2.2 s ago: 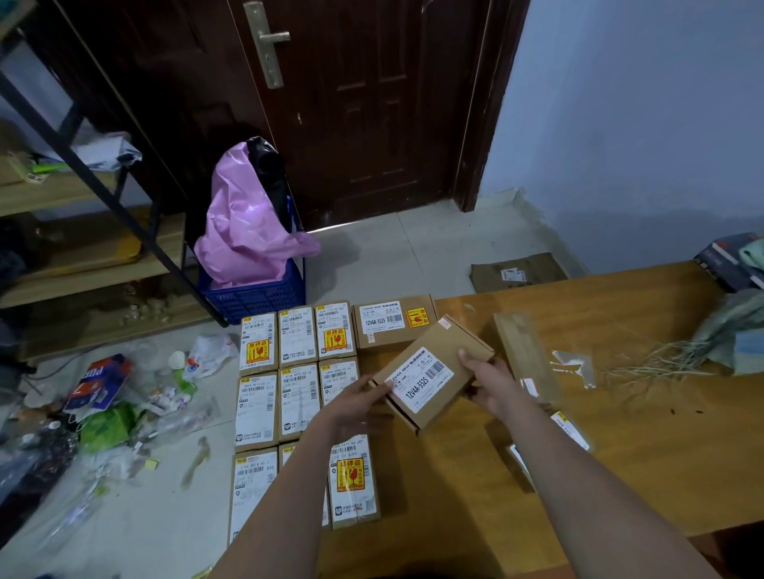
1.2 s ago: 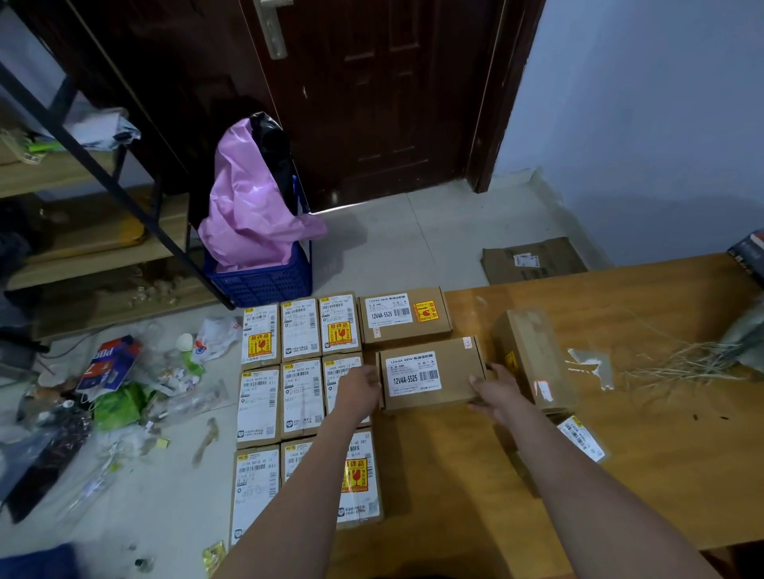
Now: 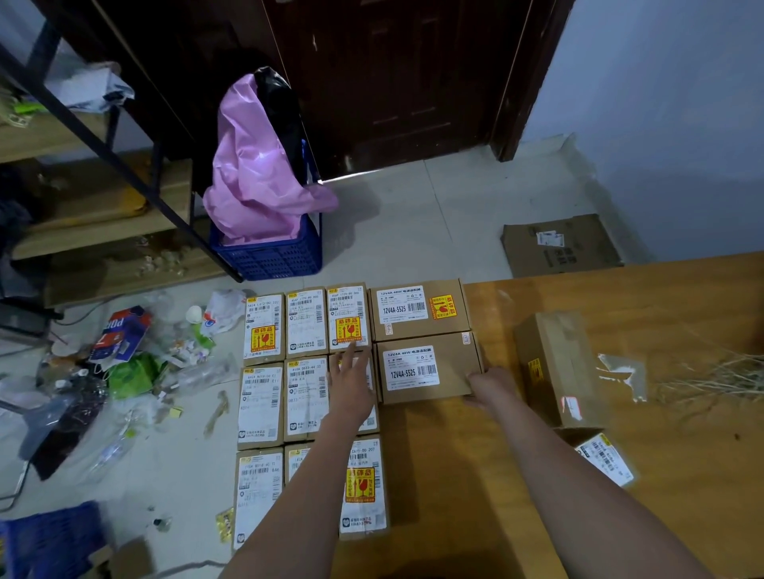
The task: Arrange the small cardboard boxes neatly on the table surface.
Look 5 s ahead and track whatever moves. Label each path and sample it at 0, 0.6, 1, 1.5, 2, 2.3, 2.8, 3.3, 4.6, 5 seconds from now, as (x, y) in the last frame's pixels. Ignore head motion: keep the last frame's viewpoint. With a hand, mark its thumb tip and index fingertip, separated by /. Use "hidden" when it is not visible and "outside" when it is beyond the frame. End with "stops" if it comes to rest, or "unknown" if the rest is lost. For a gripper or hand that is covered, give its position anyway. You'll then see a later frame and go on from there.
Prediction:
long taped cardboard box with yellow fragile sticker: (562, 370) (562, 370) (562, 370) (562, 370) (562, 370) (562, 370) (561, 370) (554, 361) (434, 441) (436, 452)
left hand: (364, 388)/(365, 344) (360, 389)/(366, 344) (381, 382)/(372, 346) (419, 391)/(412, 349) (504, 426)/(495, 379) (538, 444)/(529, 395) (568, 432)/(556, 391) (539, 407)/(525, 368) (401, 482)/(400, 475) (425, 544)/(416, 502)
right hand: (464, 379)/(473, 375) (465, 381)/(476, 375) (468, 375)/(474, 369) (486, 383)/(500, 372) (577, 443)/(578, 435) (618, 469)/(616, 460) (569, 422)/(637, 403) (545, 417)/(615, 380) (526, 483)/(477, 424) (444, 502)/(467, 468)

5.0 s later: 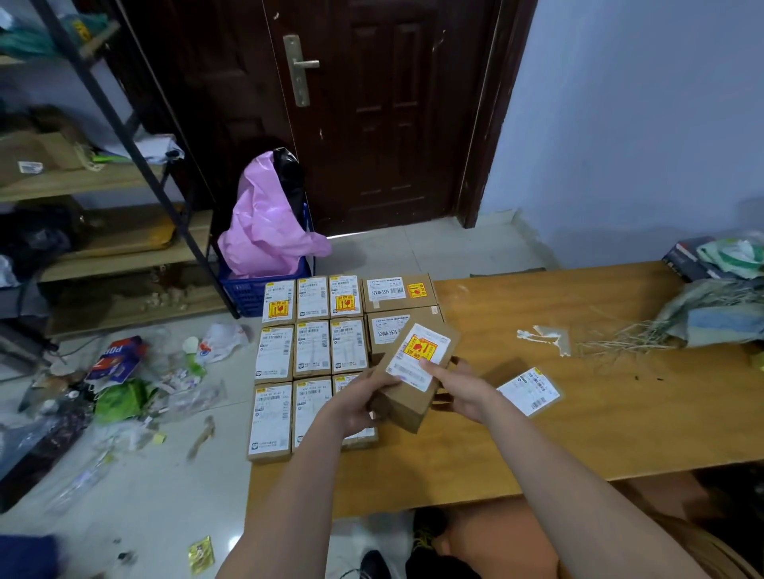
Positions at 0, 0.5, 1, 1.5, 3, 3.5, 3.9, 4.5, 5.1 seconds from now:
long taped cardboard box with yellow fragile sticker: (412, 370) (421, 391) (434, 411) (411, 376) (403, 389) stops
left hand: (403, 383)/(397, 376) (395, 393)/(389, 384) (403, 378)/(378, 338) (412, 381)/(393, 387) (331, 402)/(346, 357) (335, 406)/(346, 357) (330, 397)/(345, 352) (410, 345)/(410, 322) (490, 352)/(482, 342)
right hand: (416, 366)/(433, 362) (421, 396)/(441, 364) (433, 406)/(408, 364) (423, 360)/(448, 316) (409, 387)/(410, 385) (404, 385)/(406, 382) (404, 383)/(406, 382) (455, 340)/(467, 337) (521, 350)/(542, 355)

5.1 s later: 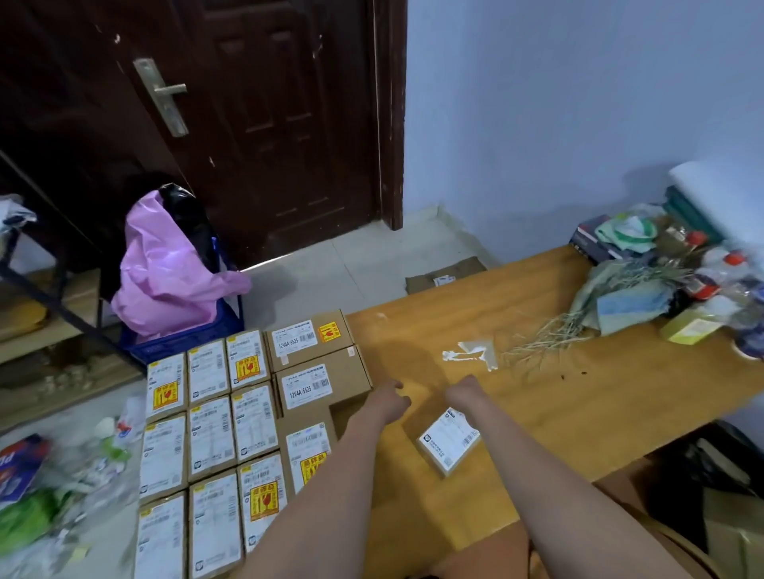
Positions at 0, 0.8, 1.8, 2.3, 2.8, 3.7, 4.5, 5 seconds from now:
small cardboard box with white shipping label: (450, 437) (448, 422) (333, 381) (248, 404) (211, 436) (317, 405) (364, 438) (361, 435)
left hand: (406, 401)/(399, 387) (430, 420)/(432, 420) (312, 395)/(313, 387) (220, 403)/(229, 402) (211, 414)/(208, 401) (280, 389)/(276, 384) (285, 448)/(276, 416) (283, 439)/(272, 412)
right hand: (438, 391)/(463, 386) (441, 422)/(450, 425) (334, 386)/(341, 383) (250, 407)/(263, 404) (198, 420)/(227, 402) (314, 401)/(323, 391) (362, 435)/(374, 430) (361, 425)/(382, 410)

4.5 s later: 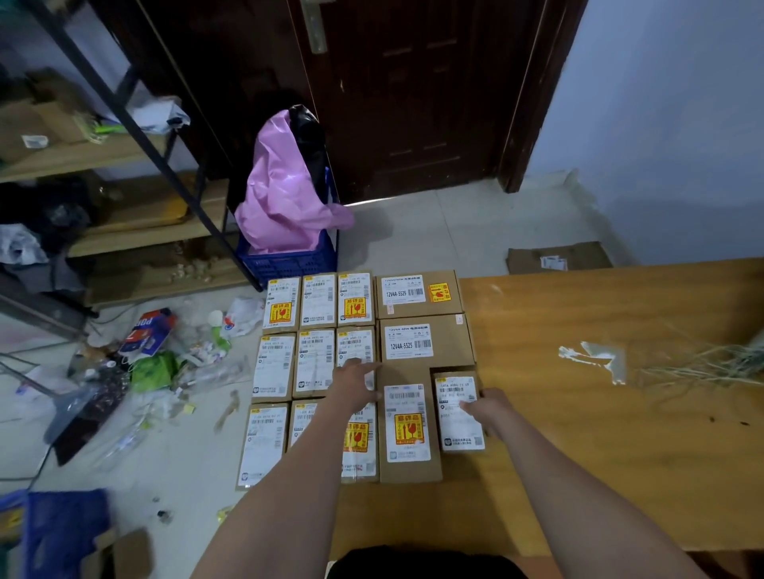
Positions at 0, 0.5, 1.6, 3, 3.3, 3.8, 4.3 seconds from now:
left hand: (382, 397)/(377, 363) (381, 387)/(373, 357) (295, 286)/(281, 293) (282, 307)/(272, 332) (270, 325)/(262, 353) (270, 389)/(254, 416) (270, 398)/(262, 424)
right hand: (457, 407)/(468, 406) (460, 398)/(481, 388) (438, 286)/(450, 284) (426, 329)/(446, 330) (439, 344)/(457, 346) (452, 404)/(466, 398) (445, 423)/(465, 411)

